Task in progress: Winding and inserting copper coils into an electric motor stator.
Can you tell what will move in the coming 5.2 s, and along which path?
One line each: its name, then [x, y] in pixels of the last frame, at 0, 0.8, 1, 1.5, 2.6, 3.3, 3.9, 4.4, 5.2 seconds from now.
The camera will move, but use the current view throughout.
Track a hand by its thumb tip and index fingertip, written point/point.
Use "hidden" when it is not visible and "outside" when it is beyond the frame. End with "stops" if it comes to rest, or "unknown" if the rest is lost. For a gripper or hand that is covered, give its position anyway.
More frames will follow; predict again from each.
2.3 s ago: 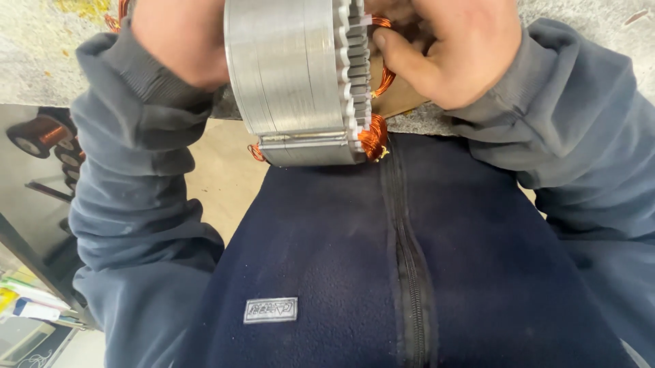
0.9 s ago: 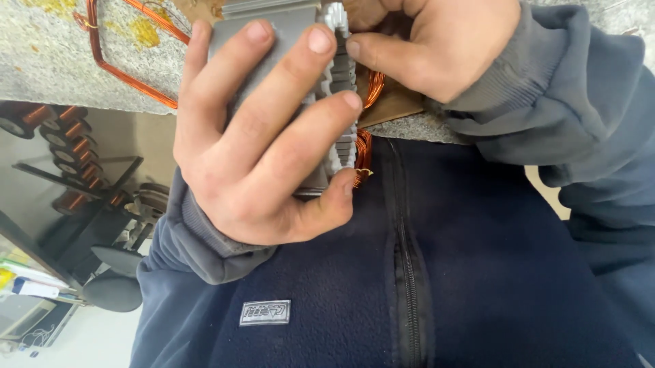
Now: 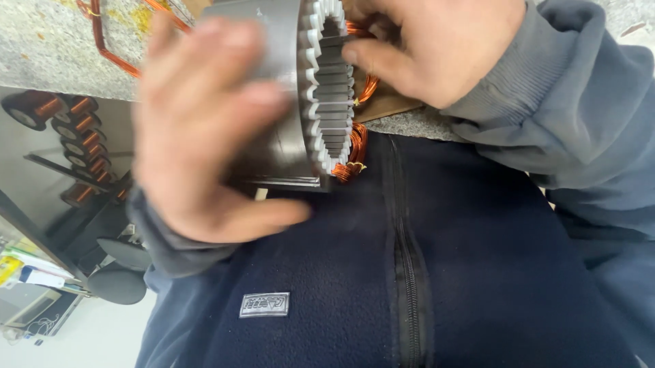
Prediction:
steel motor stator with copper windings: [281, 92] [348, 61] [345, 109] [369, 121] [372, 134] [391, 120] [392, 123] [415, 118] [402, 120]
left hand: [308, 201]/[267, 80] [289, 53]/[278, 41] [290, 78]/[279, 70] [305, 92]/[311, 62] [331, 132]/[312, 95] [324, 83]/[348, 84] [331, 81]/[353, 86] [345, 83]/[368, 86] [328, 97]/[350, 86]
right hand: [355, 53]/[364, 23] [361, 54]/[360, 13] [368, 70]/[356, 32] [407, 77]/[402, 57] [395, 114]/[408, 70] [428, 82]/[412, 57] [439, 83]/[410, 68] [477, 68]/[457, 80] [457, 79]/[428, 69]

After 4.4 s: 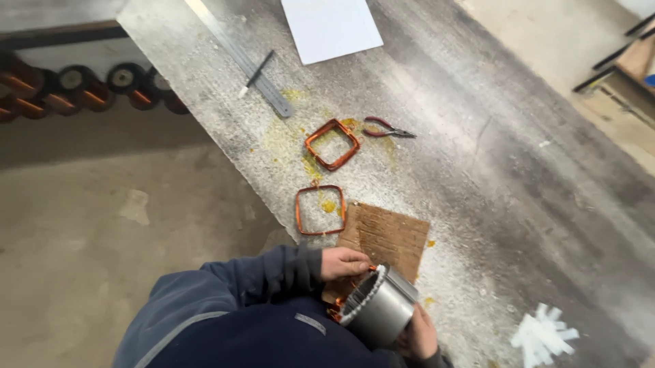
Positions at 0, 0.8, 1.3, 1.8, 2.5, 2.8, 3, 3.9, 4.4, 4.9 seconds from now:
steel motor stator with copper windings: [380, 306] [386, 302] [383, 306] [381, 301] [382, 301] [387, 292] [388, 290] [387, 275] stops
square copper wire coil: [320, 210] [320, 210] [320, 210] [320, 210] [320, 210] [320, 210] [320, 210] [320, 210] [309, 205] [339, 211]
left hand: [369, 265]/[372, 274] [368, 268]/[374, 269] [356, 292]/[364, 275] [375, 265]/[368, 270] [371, 266]/[373, 267] [365, 264]/[372, 260] [367, 256]/[371, 252] [304, 238]/[308, 227] [291, 219]/[295, 216] [317, 208]/[322, 206]
right hand: [414, 301]/[401, 301] [417, 300]/[400, 286] [392, 327]/[408, 298] [405, 301]/[399, 286] [411, 301]/[406, 291] [420, 296]/[423, 283] [419, 293]/[429, 266] [407, 265]/[421, 249] [398, 262]/[414, 243] [395, 260]/[410, 244]

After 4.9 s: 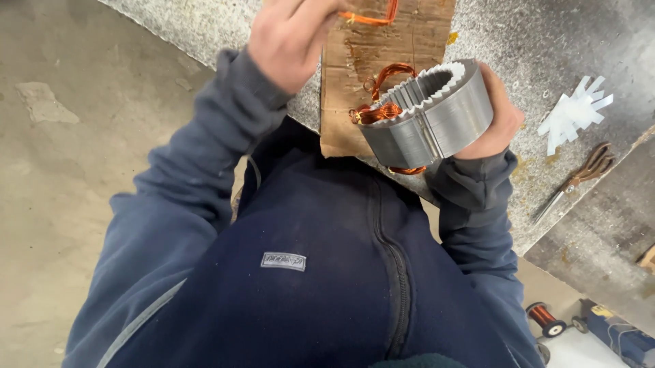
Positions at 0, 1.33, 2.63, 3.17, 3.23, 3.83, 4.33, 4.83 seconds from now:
steel motor stator with copper windings: [426, 117] [388, 77] [406, 62] [424, 61] [425, 58] [409, 44] stops
square copper wire coil: [366, 8] hidden outside stops
right hand: [447, 94]/[475, 64] [406, 104]/[448, 77] [393, 121]/[407, 104] [394, 123]/[411, 109] [395, 122]/[411, 109] [383, 119]/[395, 96] [379, 120]/[384, 99] [378, 110]/[388, 95]

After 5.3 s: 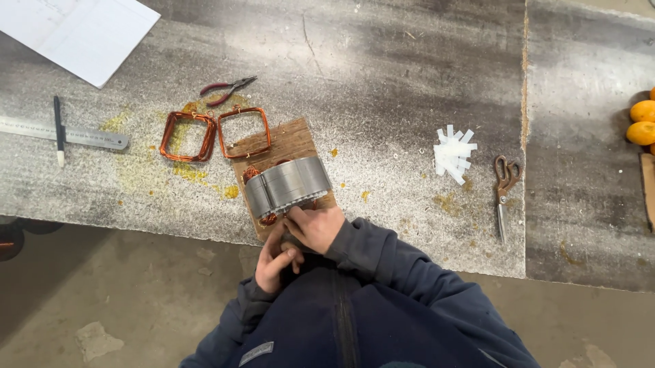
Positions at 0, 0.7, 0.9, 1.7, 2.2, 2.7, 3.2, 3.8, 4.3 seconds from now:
steel motor stator with copper windings: [288, 187] [289, 184] [287, 187] [283, 189] [287, 190] [287, 191] [286, 190] [271, 199] [286, 203]
left hand: [290, 252]/[288, 221] [300, 252]/[292, 220] [293, 242]/[292, 221] [273, 226]/[285, 226] [277, 228]/[287, 229] [277, 228]/[286, 228] [277, 228]/[285, 225] [281, 260]/[277, 235] [280, 240]/[281, 231]
right hand: [287, 224]/[296, 219] [299, 226]/[303, 216] [293, 230]/[291, 213] [303, 225]/[302, 214] [303, 227]/[303, 217] [306, 228]/[303, 218] [305, 227]/[300, 217] [295, 232]/[291, 219] [298, 234]/[303, 224]

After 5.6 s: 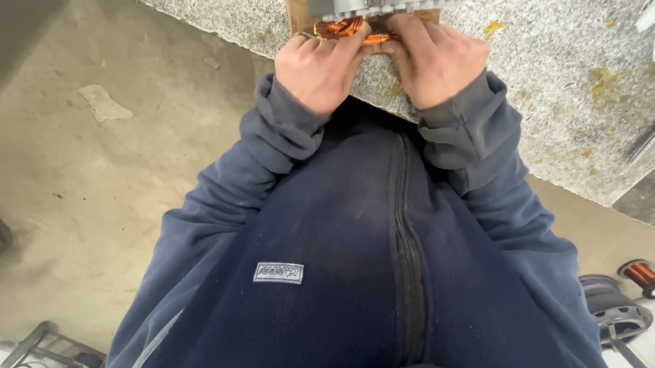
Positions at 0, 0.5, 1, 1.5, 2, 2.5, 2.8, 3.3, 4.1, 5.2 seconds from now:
steel motor stator with copper windings: [374, 6] [394, 14] [401, 13] [407, 20] [411, 32] [414, 34] [411, 34] [420, 31] [410, 31] [412, 34]
left hand: [362, 48]/[364, 22] [356, 49]/[369, 27] [353, 59]/[373, 36] [361, 62]/[371, 50] [359, 65]/[364, 56] [358, 62]/[368, 53] [356, 62]/[361, 54] [347, 57]/[362, 54] [344, 53]/[358, 47] [266, 46]/outside
right hand: [389, 41]/[395, 22] [392, 47]/[404, 32] [398, 51]/[405, 42] [390, 64]/[403, 54] [394, 64]/[393, 61] [409, 71]/[401, 75] [405, 71]/[404, 69] [425, 59]/[422, 36] [397, 60]/[410, 43] [454, 63]/[459, 61]

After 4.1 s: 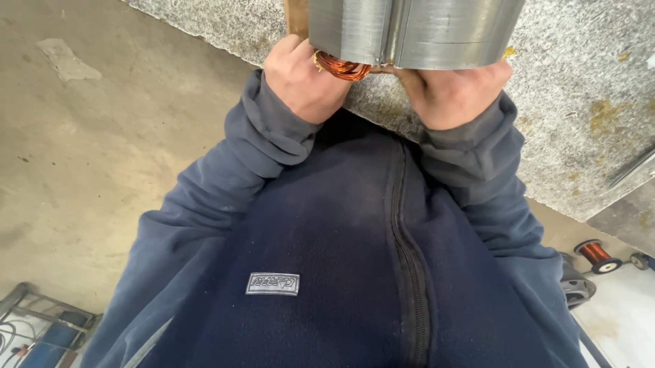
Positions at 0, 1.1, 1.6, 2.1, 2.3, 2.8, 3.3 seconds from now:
steel motor stator with copper windings: [412, 31] [414, 33] [424, 30] [421, 26] [439, 22] [443, 20] [415, 21]
left hand: [342, 55]/[357, 48] [259, 52]/outside [323, 62]/outside [329, 54]/outside [339, 62]/outside [338, 82]/outside [326, 67]/[320, 1]
right hand: [399, 61]/[412, 44] [458, 63]/[464, 62] [424, 77]/[434, 64] [436, 55]/[436, 46] [465, 47]/[457, 38] [471, 17]/outside [365, 104]/[411, 53]

